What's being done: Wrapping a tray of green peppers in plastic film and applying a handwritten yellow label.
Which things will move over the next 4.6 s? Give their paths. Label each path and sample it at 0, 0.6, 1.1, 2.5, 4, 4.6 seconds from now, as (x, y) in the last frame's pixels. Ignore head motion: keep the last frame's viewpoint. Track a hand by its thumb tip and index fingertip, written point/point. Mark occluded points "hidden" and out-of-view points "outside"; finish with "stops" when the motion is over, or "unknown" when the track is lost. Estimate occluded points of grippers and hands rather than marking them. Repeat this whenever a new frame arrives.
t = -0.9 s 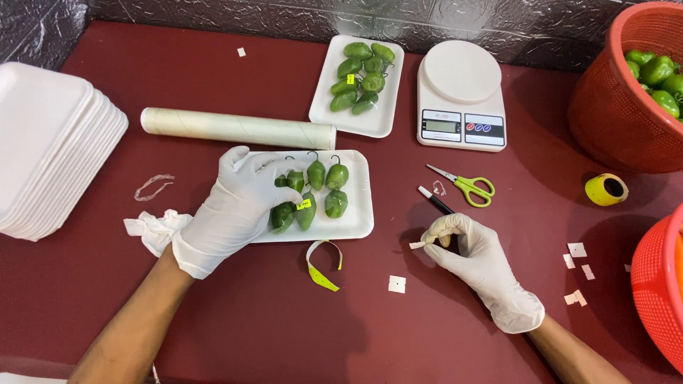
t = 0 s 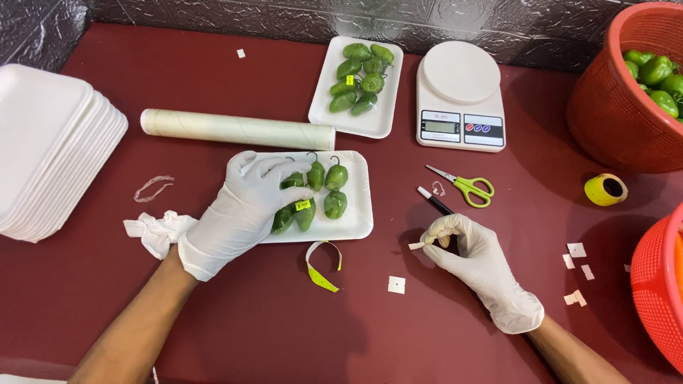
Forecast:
wrapped white tray of green peppers with yellow label: (301, 196) (301, 196) (301, 196) (297, 195) (308, 191) (268, 108)
left hand: (310, 212)/(308, 181) (310, 210)/(306, 177) (314, 209)/(308, 172) (225, 162)/(224, 163) (241, 145)/(269, 142) (184, 95)/(192, 96)

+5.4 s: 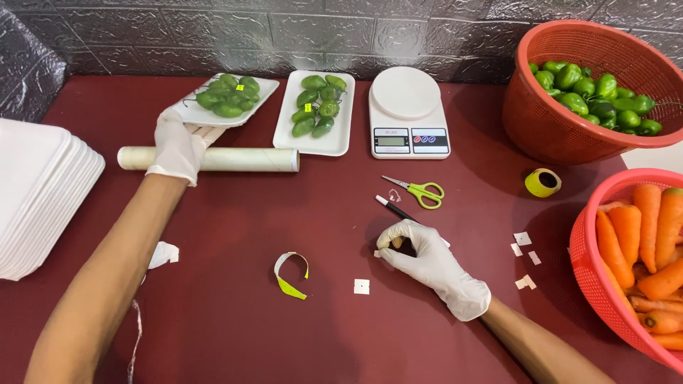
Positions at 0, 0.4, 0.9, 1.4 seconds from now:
wrapped white tray of green peppers with yellow label: (224, 101) (243, 105) (244, 106) (247, 110)
roll of plastic film: (208, 159) (207, 166) (201, 168) (195, 179)
left hand: (174, 107)/(196, 99) (197, 104)/(213, 119) (210, 106)/(208, 122) (225, 135)/(202, 117)

